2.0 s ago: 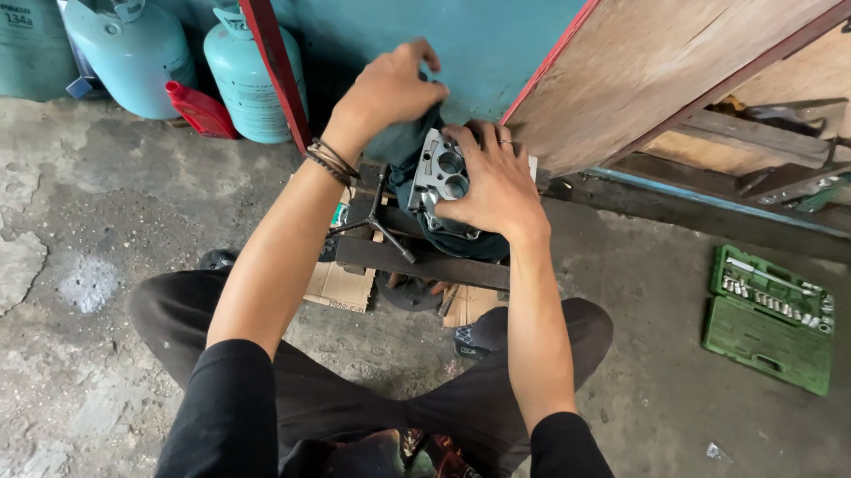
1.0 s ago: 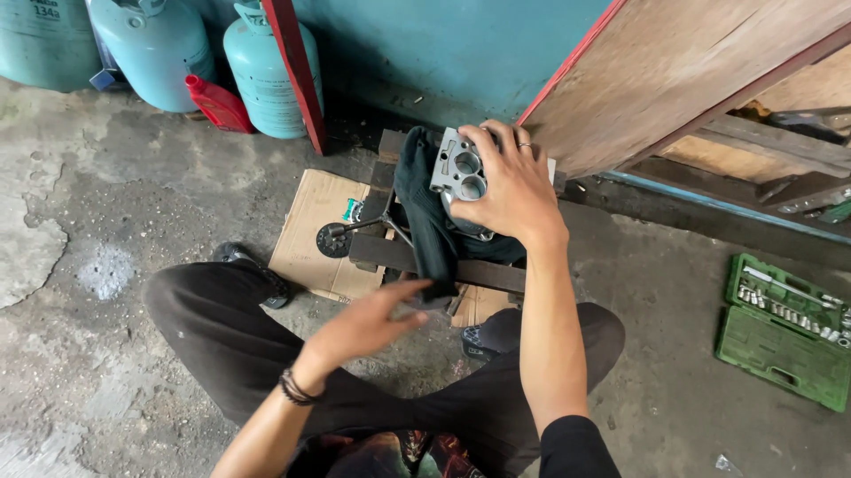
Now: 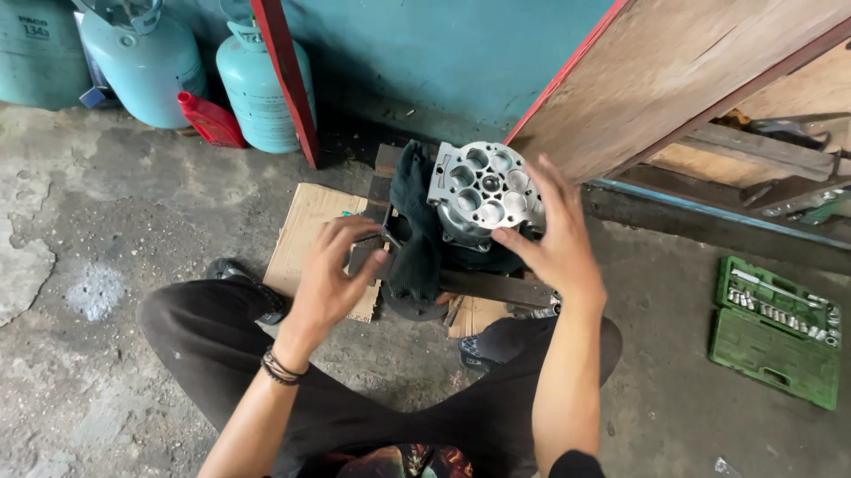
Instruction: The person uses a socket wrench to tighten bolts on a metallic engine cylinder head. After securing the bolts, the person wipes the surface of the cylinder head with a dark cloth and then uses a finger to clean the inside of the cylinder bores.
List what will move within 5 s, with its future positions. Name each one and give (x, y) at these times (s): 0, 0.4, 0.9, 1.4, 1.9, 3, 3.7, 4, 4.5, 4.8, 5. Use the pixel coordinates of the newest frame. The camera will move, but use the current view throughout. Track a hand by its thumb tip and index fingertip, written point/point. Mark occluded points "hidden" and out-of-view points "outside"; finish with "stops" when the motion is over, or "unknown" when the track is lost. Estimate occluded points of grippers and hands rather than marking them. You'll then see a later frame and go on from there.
dark green cloth: (416, 232) (416, 232) (416, 232) (416, 232) (416, 232) (435, 257) (454, 220) (456, 217) (438, 199) (428, 213) (431, 233)
black Y-shaped socket wrench: (384, 231) (384, 231) (384, 231) (384, 231) (363, 235) (299, 282) (365, 247) (366, 233) (365, 230) (359, 227) (355, 226)
left hand: (384, 250)/(384, 228) (480, 228)/(482, 185) (399, 245)/(400, 243) (306, 242)/(287, 225) (336, 250)/(338, 242) (242, 289)/(266, 273) (433, 224)/(428, 185) (431, 196)/(422, 162) (423, 199)/(429, 168) (421, 207)/(431, 176) (422, 208)/(431, 170)
right hand: (489, 235)/(525, 166) (486, 231)/(511, 204) (566, 234)/(549, 257) (538, 262)/(519, 285) (513, 263)/(501, 278) (461, 296)/(469, 285) (481, 196)/(499, 175) (485, 209)/(479, 187) (435, 146)/(427, 145) (430, 185)/(418, 185) (442, 215)/(428, 214)

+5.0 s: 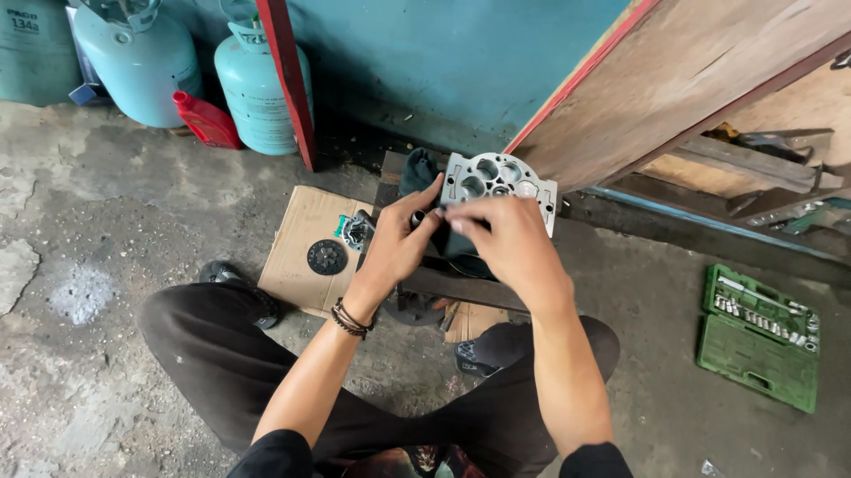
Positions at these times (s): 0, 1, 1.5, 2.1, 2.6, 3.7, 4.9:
dark green cloth: (456, 239) (470, 241) (483, 238) (512, 260) (442, 209) (494, 166) (480, 162)
black Y-shaped socket wrench: (386, 232) (399, 235) (403, 239) (406, 241) (395, 267) (398, 239) (397, 239)
left hand: (437, 214)/(445, 177) (442, 200)/(444, 156) (445, 195)/(446, 155) (448, 192)/(447, 156) (391, 177)/(408, 157) (449, 180)/(437, 153) (453, 184)/(440, 155)
right hand: (458, 221)/(444, 220) (481, 244)/(484, 217) (486, 243)/(489, 216) (512, 279)/(543, 256) (445, 227)/(444, 211) (515, 213)/(497, 192) (492, 184)/(493, 181)

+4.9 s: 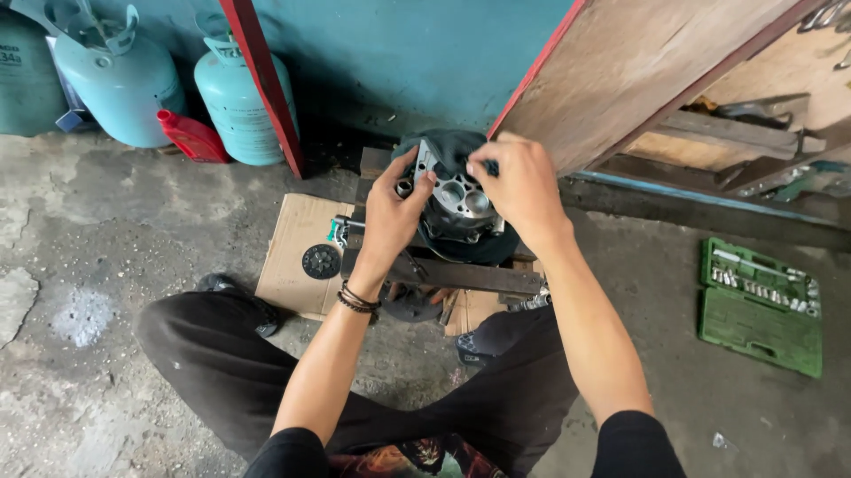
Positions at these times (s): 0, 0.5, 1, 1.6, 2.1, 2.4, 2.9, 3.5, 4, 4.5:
dark green cloth: (457, 149) (455, 151) (472, 125) (463, 151) (458, 147) (458, 151) (453, 143) (464, 127) (514, 153) (522, 167)
right hand: (473, 170)/(473, 167) (479, 179)/(477, 182) (513, 106)/(503, 113) (488, 192)/(479, 192) (483, 180)/(474, 174) (477, 191)/(470, 188) (459, 177)/(458, 160) (474, 142)/(462, 126) (524, 155)/(522, 144) (530, 171)/(523, 161)

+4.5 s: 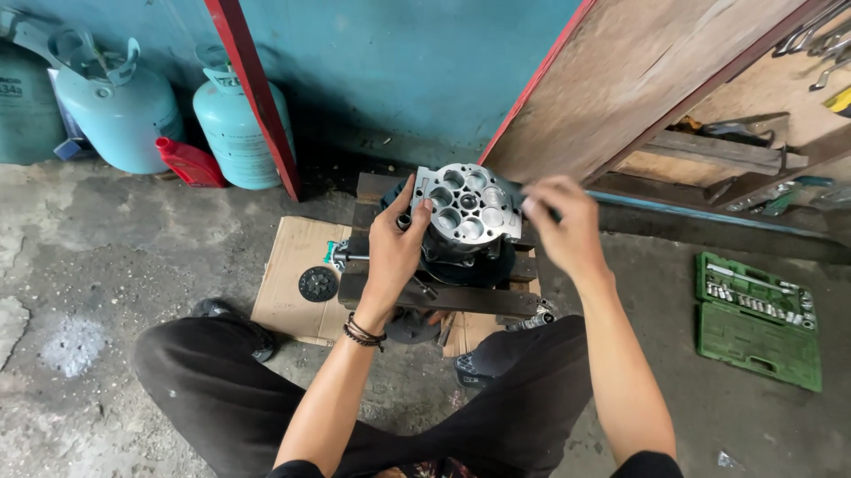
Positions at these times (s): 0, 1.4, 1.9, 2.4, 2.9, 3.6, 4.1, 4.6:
dark green cloth: (519, 197) (512, 206) (515, 207) (511, 202) (506, 209) (525, 222) (516, 207) (516, 196)
right hand: (526, 200)/(519, 190) (519, 230)/(507, 218) (522, 236)/(510, 217) (500, 242)/(493, 220) (493, 258)/(487, 239) (519, 208)/(523, 193) (508, 229)/(525, 223) (501, 252)/(495, 204)

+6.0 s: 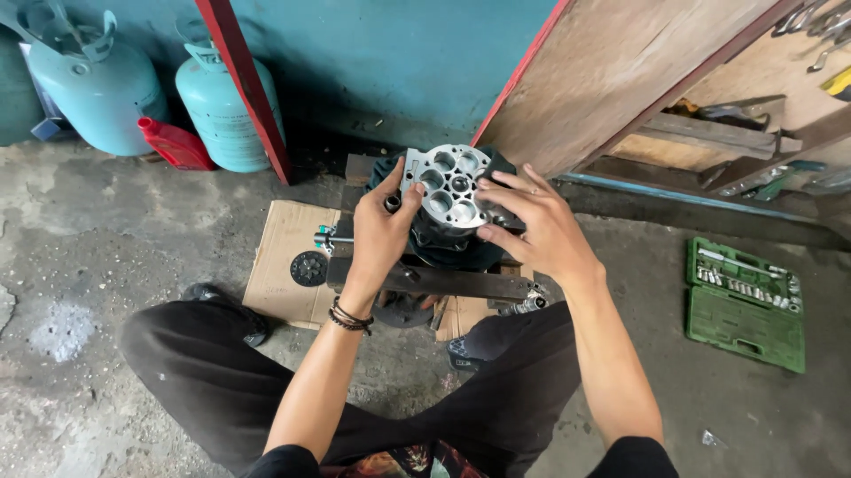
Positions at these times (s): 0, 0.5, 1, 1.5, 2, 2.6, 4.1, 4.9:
dark green cloth: (500, 177) (496, 166) (489, 163) (501, 140) (407, 158) (433, 148) (508, 187) (509, 185)
left hand: (416, 186)/(401, 158) (414, 183)/(402, 156) (414, 183)/(403, 157) (419, 188)/(405, 155) (408, 201)/(413, 176) (421, 200)/(407, 159) stops
right hand: (473, 228)/(477, 195) (500, 175)/(486, 156) (495, 175)/(481, 155) (506, 121)/(501, 111) (397, 196)/(387, 170) (419, 192)/(434, 162) (526, 208)/(506, 190) (512, 217)/(503, 207)

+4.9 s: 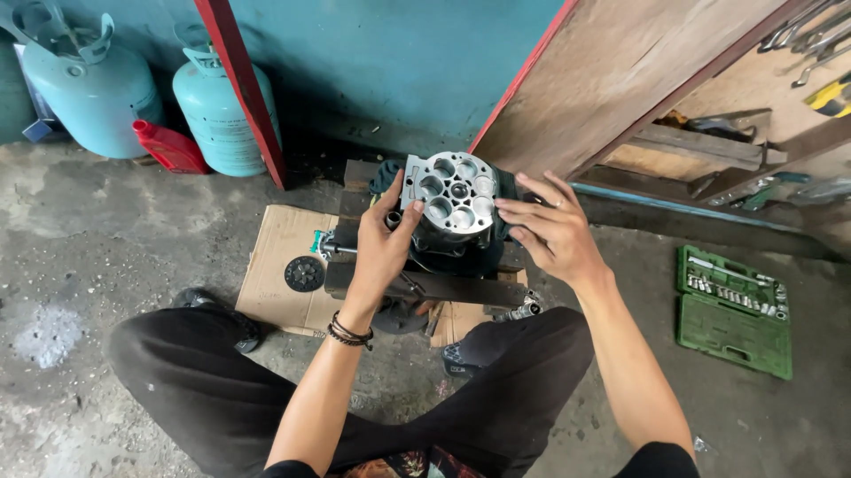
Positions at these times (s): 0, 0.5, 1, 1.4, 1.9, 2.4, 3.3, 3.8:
dark green cloth: (505, 197) (490, 194) (467, 169) (441, 148) (418, 175) (445, 154) (436, 162) (434, 168)
left hand: (420, 205)/(404, 169) (421, 207)/(404, 169) (417, 206)/(401, 169) (420, 208)/(403, 170) (418, 212)/(418, 187) (423, 212)/(407, 174) stops
right hand: (508, 229)/(499, 218) (497, 213)/(481, 198) (478, 176)/(459, 154) (437, 160)/(424, 146) (426, 210)/(413, 194) (453, 169)/(446, 175) (427, 190)/(447, 206) (436, 178)/(438, 185)

